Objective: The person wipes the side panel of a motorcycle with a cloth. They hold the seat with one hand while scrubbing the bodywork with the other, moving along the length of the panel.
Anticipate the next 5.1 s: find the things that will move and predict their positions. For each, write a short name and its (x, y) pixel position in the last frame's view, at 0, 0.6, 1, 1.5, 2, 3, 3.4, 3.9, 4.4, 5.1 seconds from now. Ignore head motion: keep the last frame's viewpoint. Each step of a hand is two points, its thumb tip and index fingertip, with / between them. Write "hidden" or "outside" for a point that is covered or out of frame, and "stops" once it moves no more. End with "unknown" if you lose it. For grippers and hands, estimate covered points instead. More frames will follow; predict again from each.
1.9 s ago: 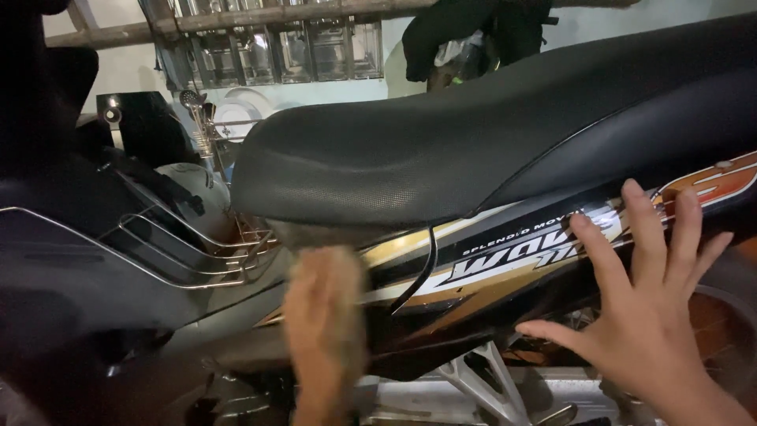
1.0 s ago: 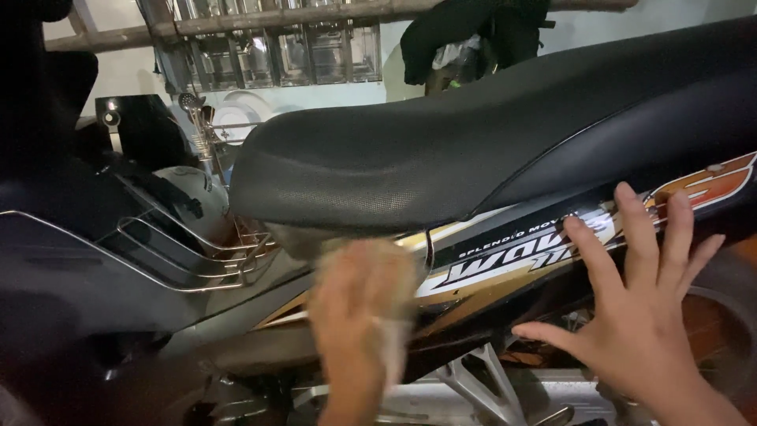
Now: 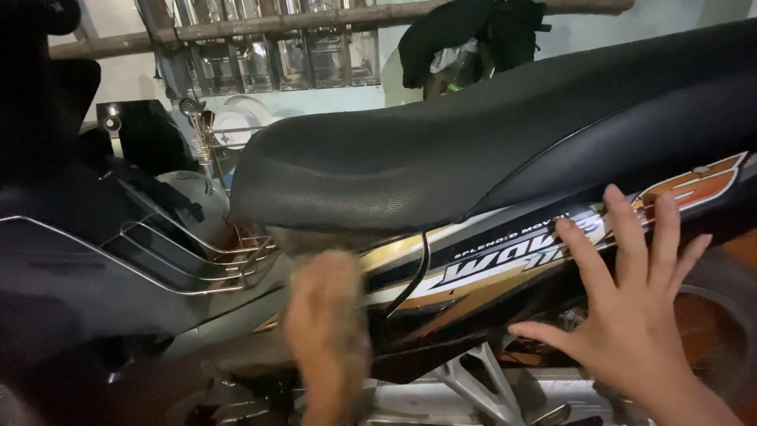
beige cleaning cloth: (334, 298) (468, 324) (482, 339) (466, 366) (542, 375) (535, 361) (523, 355) (536, 350) (509, 332) (537, 339)
left hand: (350, 283)/(333, 273) (418, 236)/(421, 221) (471, 310)/(472, 293) (436, 354)/(430, 353) (446, 299)/(451, 321) (462, 327)/(470, 322) (462, 309)/(461, 309) (452, 339)/(452, 269) (518, 328)/(505, 292) (526, 353)/(509, 306)
right hand: (519, 335)/(559, 228) (530, 336)/(530, 275) (531, 312)/(525, 326) (525, 403)/(513, 393) (557, 387)/(507, 357) (573, 332)/(563, 348) (603, 341)/(535, 305) (574, 336)/(549, 308) (612, 265)/(579, 264) (545, 314)/(510, 294)

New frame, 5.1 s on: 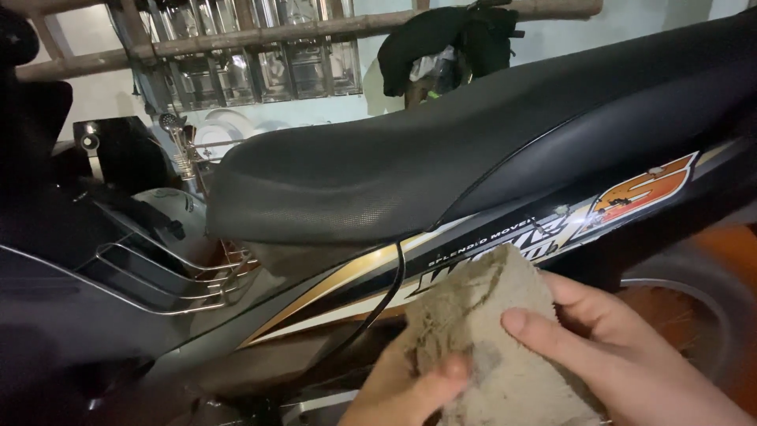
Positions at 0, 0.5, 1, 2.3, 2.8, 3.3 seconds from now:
beige cleaning cloth: (497, 343) (266, 296) (349, 314) (379, 305) (350, 311) (330, 312)
left hand: (477, 359)/(474, 311) (270, 276)/(268, 268) (403, 311)/(387, 269) (418, 317)/(419, 274) (378, 319)/(370, 281) (357, 334)/(342, 288)
right hand: (504, 318)/(473, 299) (549, 275)/(538, 254) (528, 285)/(546, 223) (493, 340)/(541, 219) stops

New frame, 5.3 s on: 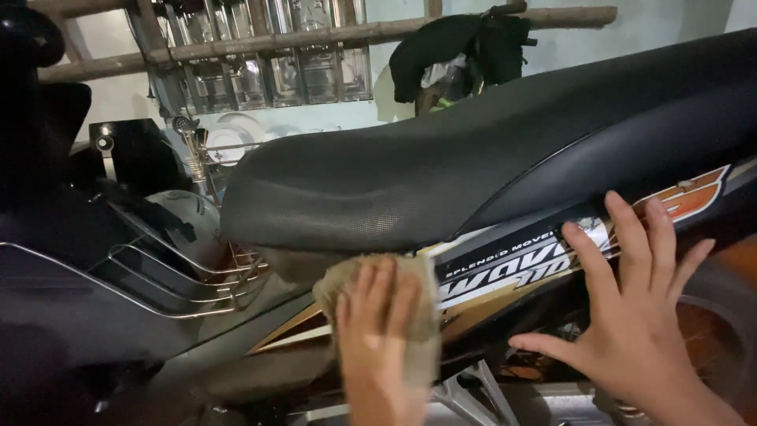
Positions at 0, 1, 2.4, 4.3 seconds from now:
beige cleaning cloth: (384, 314) (334, 327) (359, 325) (293, 349)
left hand: (419, 324)/(392, 284) (349, 341)/(348, 300) (387, 334)/(372, 291) (308, 351)/(309, 313)
right hand: (517, 349)/(564, 228) (520, 347)/(563, 229) (524, 353)/(570, 232) (508, 350)/(544, 236)

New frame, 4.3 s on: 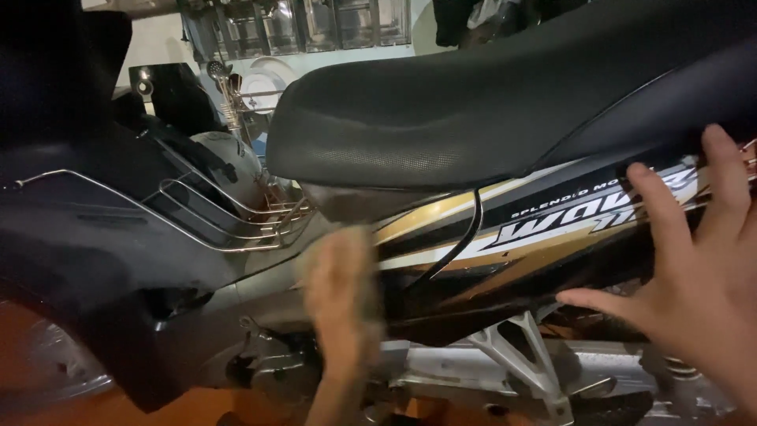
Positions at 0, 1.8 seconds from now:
beige cleaning cloth: (345, 278) (399, 288)
left hand: (360, 281)/(361, 245) (434, 292)/(405, 263)

